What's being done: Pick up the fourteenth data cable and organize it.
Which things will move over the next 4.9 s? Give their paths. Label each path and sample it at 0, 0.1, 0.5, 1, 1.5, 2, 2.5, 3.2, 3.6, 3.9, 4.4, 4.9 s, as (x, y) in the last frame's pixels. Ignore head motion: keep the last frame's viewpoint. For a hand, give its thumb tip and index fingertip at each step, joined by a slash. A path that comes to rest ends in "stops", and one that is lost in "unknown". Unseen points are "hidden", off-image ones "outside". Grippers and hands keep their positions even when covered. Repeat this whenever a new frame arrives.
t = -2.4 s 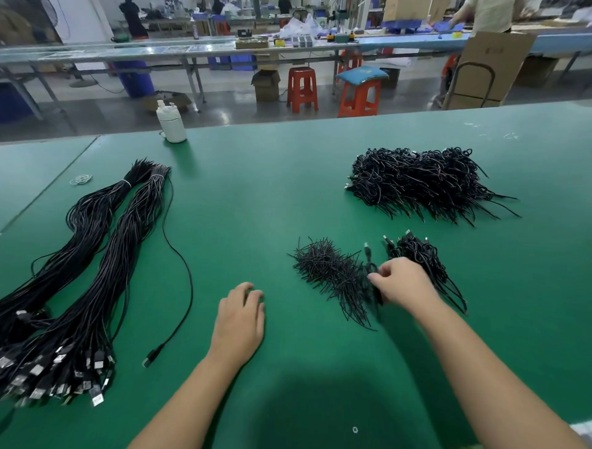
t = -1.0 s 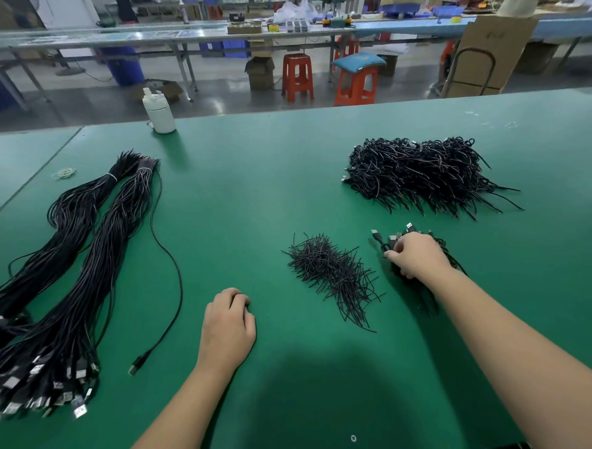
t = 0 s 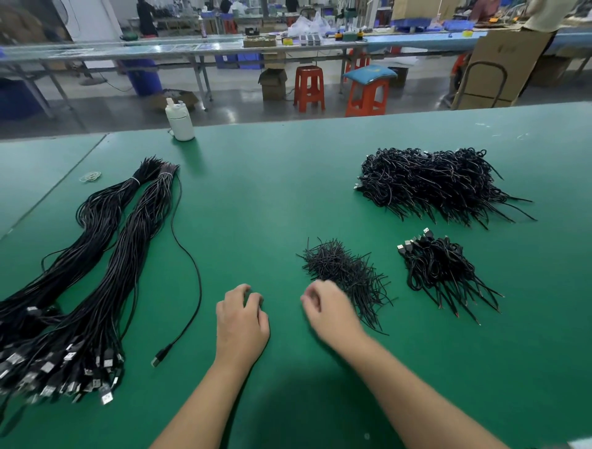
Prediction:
black USB cable: (192, 260) (192, 260) (186, 263) (235, 274) (259, 285) (240, 300) (255, 298) (254, 292) (270, 295) (271, 295) (277, 302) (285, 301)
left hand: (256, 318)/(257, 308) (251, 318)/(254, 306) (175, 323)/(167, 324) (267, 318)/(261, 325) (261, 282)/(284, 283) (210, 258)/(235, 257) (251, 283)/(271, 288) (249, 270)/(268, 269) (271, 293)/(285, 311) (268, 293)/(286, 301) (274, 290)/(293, 281) (277, 276)/(297, 272)
right hand: (303, 297)/(306, 300) (298, 316)/(298, 314) (296, 317)/(297, 311) (269, 333)/(256, 329) (272, 297)/(270, 317) (258, 314)/(262, 338) (263, 300)/(273, 326) (258, 289)/(265, 313) (284, 280)/(289, 305) (282, 293)/(282, 316) (290, 304)/(289, 326) (291, 321)/(295, 345)

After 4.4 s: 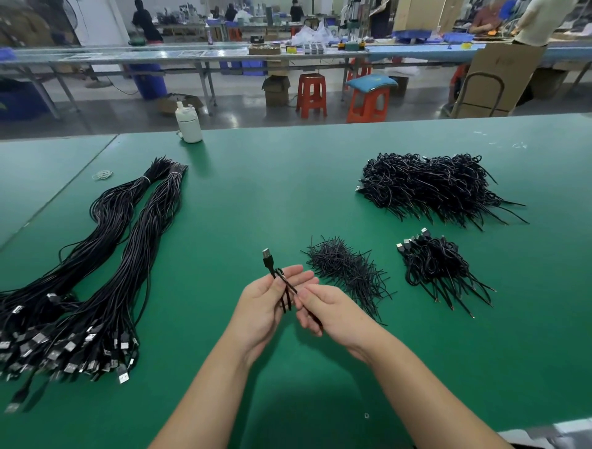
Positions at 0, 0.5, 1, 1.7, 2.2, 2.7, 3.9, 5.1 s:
black USB cable: (285, 290) (293, 289) (305, 295) (307, 293) (305, 292) (343, 286) (334, 290) (328, 306)
left hand: (283, 277)/(300, 271) (287, 264)/(305, 261) (308, 274)/(320, 284) (322, 298)/(313, 301) (316, 295)/(311, 301) (302, 275)/(303, 274) (275, 286)/(280, 287) (319, 302)/(327, 304)
right hand: (298, 290)/(297, 310) (298, 307)/(301, 329) (294, 318)/(303, 305) (315, 309)/(308, 302) (310, 307)/(297, 280) (342, 295)/(334, 305) (335, 298)/(338, 316) (329, 301)/(324, 317)

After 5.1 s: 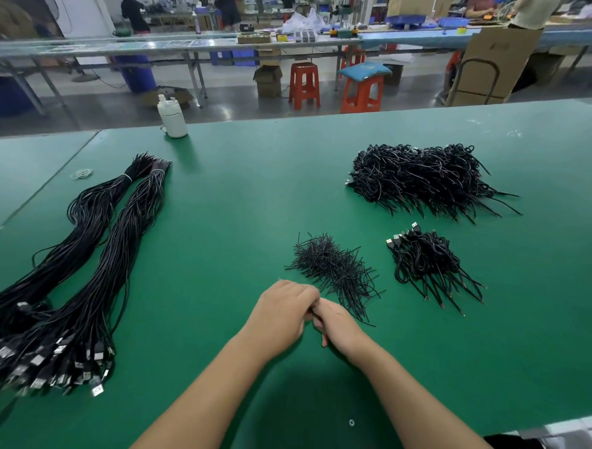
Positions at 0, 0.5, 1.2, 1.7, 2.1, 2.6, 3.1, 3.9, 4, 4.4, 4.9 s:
black USB cable: (312, 309) (300, 312) (289, 319) (286, 313) (271, 296) (281, 279) (279, 278) (285, 280) (283, 279) (286, 289) (287, 290)
black twist tie: hidden hidden hidden hidden (281, 263) (275, 273) (267, 272) (276, 276) (273, 274) (282, 280) (282, 281)
left hand: (302, 306)/(311, 307) (297, 302)/(302, 306) (286, 317)/(285, 321) (277, 307)/(277, 311) (270, 292)/(270, 294) (272, 273)/(273, 280) (266, 277)/(265, 283) (270, 278)/(271, 281) (269, 276)/(270, 278) (260, 289)/(274, 285) (274, 279)/(278, 281)
right hand: (313, 303)/(308, 321) (298, 316)/(310, 329) (287, 323)/(296, 331) (283, 319)/(295, 306) (278, 293)/(275, 280) (279, 267)/(285, 259) (286, 277)/(272, 270) (287, 276)/(275, 269) (286, 284)/(273, 268) (285, 279)/(277, 285) (281, 274)/(272, 292)

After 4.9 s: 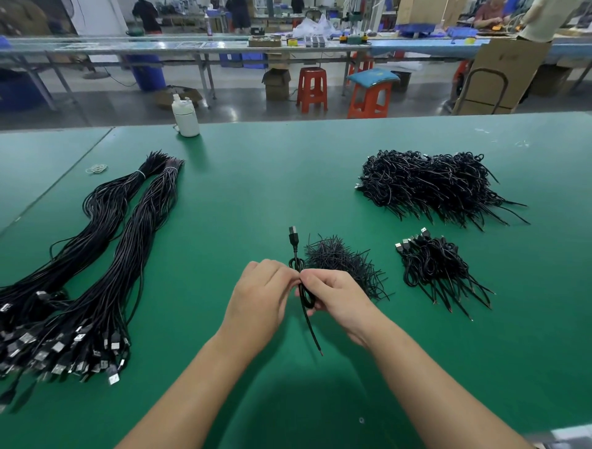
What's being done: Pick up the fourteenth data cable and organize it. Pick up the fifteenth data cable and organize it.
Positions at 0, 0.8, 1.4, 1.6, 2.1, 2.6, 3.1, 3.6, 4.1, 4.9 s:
black USB cable: (303, 287) (378, 271) hidden hidden hidden hidden hidden hidden hidden hidden
black USB cable: hidden hidden hidden hidden hidden (184, 257) (197, 270) (229, 265) (306, 284) (277, 281)
black USB cable: hidden hidden hidden hidden hidden (166, 257) (177, 269) (185, 264) stops
left hand: (291, 277)/(294, 278) (259, 288)/(255, 283) (240, 299)/(242, 300) (240, 304)/(240, 302) (140, 302)/(130, 292) (200, 285)/(206, 281) (218, 311)/(224, 317) (270, 304)/(284, 298) (295, 270)/(291, 281) (276, 252)/(286, 254)
right hand: (298, 271)/(290, 289) (363, 266)/(376, 275) (379, 256)/(383, 267) (297, 294)/(298, 294) (291, 308)/(290, 304) (291, 308)/(290, 304) (292, 308)/(290, 305) (295, 311)/(287, 299) (294, 314)/(279, 303) (289, 271)/(280, 289)

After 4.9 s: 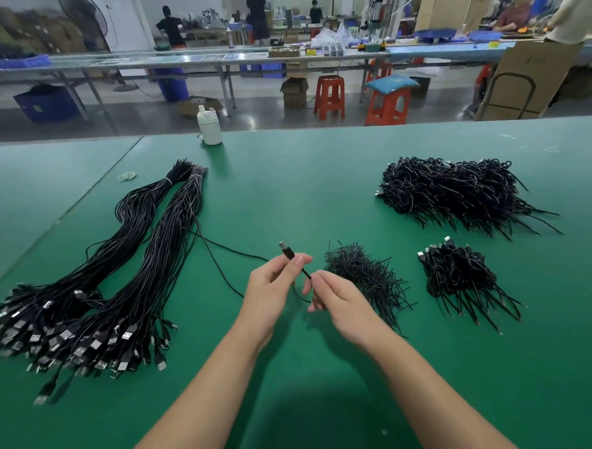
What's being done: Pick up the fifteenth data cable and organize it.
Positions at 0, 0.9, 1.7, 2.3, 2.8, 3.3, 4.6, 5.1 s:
black USB cable: (301, 287) (312, 322) (285, 320) (300, 315) (260, 291) (292, 288) (312, 307) (335, 295)
left hand: (301, 258)/(310, 260) (304, 298)/(315, 324) (303, 298)/(309, 326) (299, 316)/(284, 335) (245, 244)/(264, 246) (291, 264)/(311, 267) (320, 305)/(314, 316) (324, 296)/(328, 283)
right hand: (313, 277)/(304, 295) (309, 295)/(313, 313) (304, 311)/(309, 331) (305, 315)/(298, 323) (308, 311)/(305, 327) (305, 290)/(297, 301) (312, 323)/(314, 318) (330, 302)/(321, 309)

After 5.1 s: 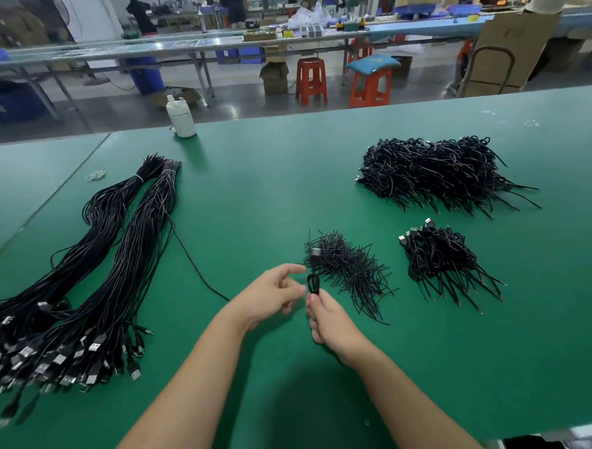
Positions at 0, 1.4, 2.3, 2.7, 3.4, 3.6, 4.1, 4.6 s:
black USB cable: (314, 288) (318, 289) (315, 290) (314, 289) (302, 292) (300, 293) (295, 304) (282, 318)
black twist tie: hidden hidden hidden (291, 287) (314, 289) (311, 289) (300, 289) (288, 308)
left hand: (301, 290)/(306, 275) (305, 263)/(300, 254) (299, 264)/(295, 266) (271, 281)/(272, 282) (292, 300)/(297, 299) (289, 314)/(289, 312) (289, 296)/(292, 302) (284, 308)/(287, 312)
right hand: (309, 295)/(300, 303) (314, 296)/(312, 307) (311, 297)/(310, 308) (310, 298)/(308, 310) (304, 301)/(301, 311) (302, 302)/(305, 311) (298, 304)/(290, 316) (287, 319)/(295, 330)

